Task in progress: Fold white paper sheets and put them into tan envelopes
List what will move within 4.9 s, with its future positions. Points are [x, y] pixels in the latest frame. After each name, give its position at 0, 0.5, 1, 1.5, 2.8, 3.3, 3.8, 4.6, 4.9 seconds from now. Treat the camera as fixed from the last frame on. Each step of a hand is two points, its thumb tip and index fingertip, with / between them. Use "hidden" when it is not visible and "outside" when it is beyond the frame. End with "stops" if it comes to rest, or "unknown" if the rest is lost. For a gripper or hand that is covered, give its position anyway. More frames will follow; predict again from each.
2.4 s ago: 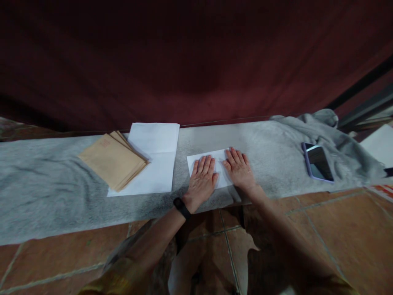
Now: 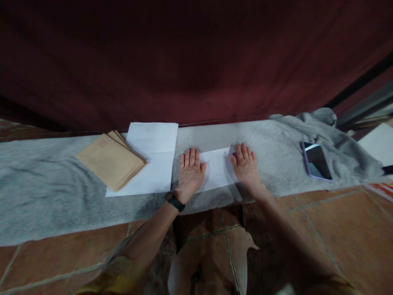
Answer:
folded white paper sheet: [217, 168] [216, 168] [216, 168] [216, 168] [258, 133] [218, 153] [214, 155] [213, 164] [214, 164]
left hand: [204, 164]/[198, 151] [214, 172]/[212, 159] [210, 167]/[206, 155] [207, 165]/[201, 153] [209, 158]/[206, 145] [201, 149]/[197, 141] [203, 157]/[198, 161] [198, 163]/[199, 161] [220, 171]/[214, 156]
right hand: [232, 157]/[237, 146] [217, 166]/[217, 155] [225, 161]/[228, 150] [230, 159]/[236, 149] [269, 140]/[263, 141] [227, 159]/[225, 161] [230, 157]/[228, 144] [213, 170]/[213, 158] [215, 171]/[213, 158]

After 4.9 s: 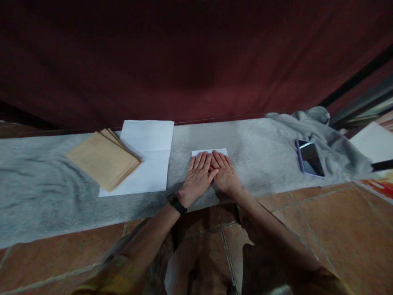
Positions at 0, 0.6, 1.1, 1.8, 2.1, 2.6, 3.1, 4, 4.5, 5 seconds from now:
left hand: [216, 170]/[211, 155] [208, 167]/[199, 153] [204, 165]/[195, 152] [212, 170]/[212, 157] [214, 172]/[212, 159] [215, 172]/[212, 158] [215, 173]/[213, 158] [216, 173]/[216, 161] [221, 179]/[219, 164] [221, 184]/[223, 169]
right hand: [212, 170]/[210, 156] [216, 164]/[220, 152] [223, 162]/[225, 150] [214, 168]/[213, 155] [215, 166]/[216, 154] [219, 163]/[221, 151] [223, 162]/[224, 150] [227, 158]/[228, 148] [226, 157]/[227, 147] [227, 161]/[228, 150]

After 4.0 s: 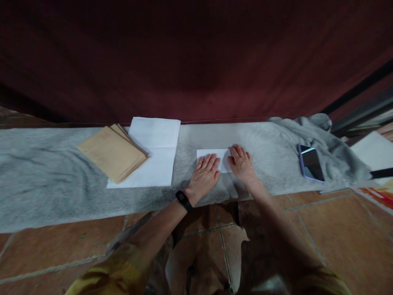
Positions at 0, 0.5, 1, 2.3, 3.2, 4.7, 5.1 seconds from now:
left hand: [219, 172]/[219, 160] [223, 178]/[223, 163] [224, 183]/[226, 169] [221, 175]/[220, 161] [215, 164]/[209, 151] [213, 165]/[210, 153] [211, 164]/[206, 152]
right hand: [230, 158]/[231, 149] [229, 158]/[230, 148] [230, 162]/[231, 151] [220, 162]/[218, 151] [226, 161]/[226, 149] [216, 162]/[217, 151] [222, 161]/[224, 149]

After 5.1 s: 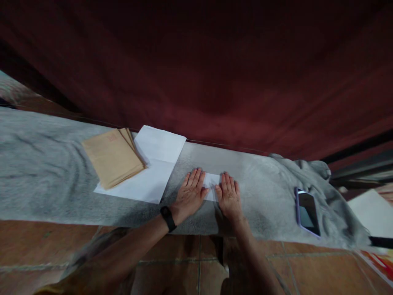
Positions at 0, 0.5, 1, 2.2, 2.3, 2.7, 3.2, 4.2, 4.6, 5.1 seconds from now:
left hand: [206, 189]/[204, 174] [201, 187]/[199, 172] [209, 192]/[209, 177] [215, 196]/[212, 179] [215, 197]/[212, 179] [213, 193]/[209, 176] [214, 196]/[208, 176] [226, 224]/[231, 206] [226, 228]/[231, 207] [226, 230]/[230, 211]
right hand: [218, 188]/[222, 176] [223, 189]/[225, 177] [221, 187]/[224, 174] [219, 189]/[220, 176] [220, 188]/[222, 176] [226, 188]/[226, 177] [228, 187]/[231, 176] [229, 183]/[234, 173] stops

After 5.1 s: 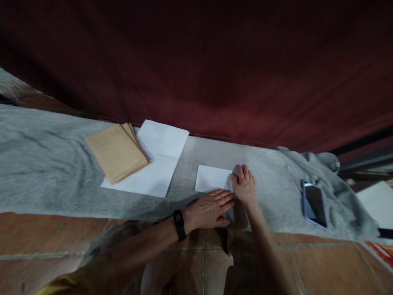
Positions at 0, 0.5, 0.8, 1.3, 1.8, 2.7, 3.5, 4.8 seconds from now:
left hand: [231, 223]/[235, 204] [218, 191]/[219, 177] [217, 187]/[216, 173] [219, 189]/[213, 170] [216, 185]/[211, 167] [216, 184]/[210, 168] [229, 213]/[234, 199] [232, 219]/[239, 203]
right hand: [234, 176]/[239, 167] [219, 185]/[218, 173] [222, 184]/[222, 171] [229, 180]/[231, 169] [234, 178]/[239, 168] [232, 181]/[238, 170] [234, 180]/[239, 169] [234, 178]/[239, 169]

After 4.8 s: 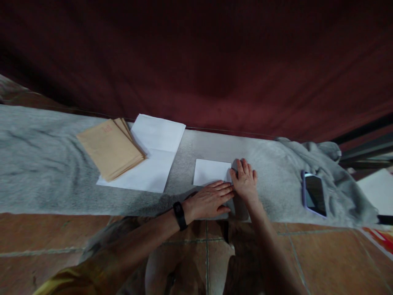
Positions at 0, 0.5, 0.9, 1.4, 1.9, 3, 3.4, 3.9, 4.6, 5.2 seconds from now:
left hand: [231, 211]/[238, 195] [231, 210]/[237, 195] [231, 211]/[237, 195] [229, 204]/[233, 189] [228, 200]/[231, 183] [215, 176]/[212, 162] [218, 180]/[215, 165] [220, 183]/[215, 165] stops
right hand: [232, 171]/[238, 161] [233, 171]/[238, 161] [233, 171]/[238, 161] [233, 171]/[238, 161] [230, 171]/[237, 161] [227, 170]/[231, 158] [223, 175]/[224, 163] [228, 173]/[232, 161] stops

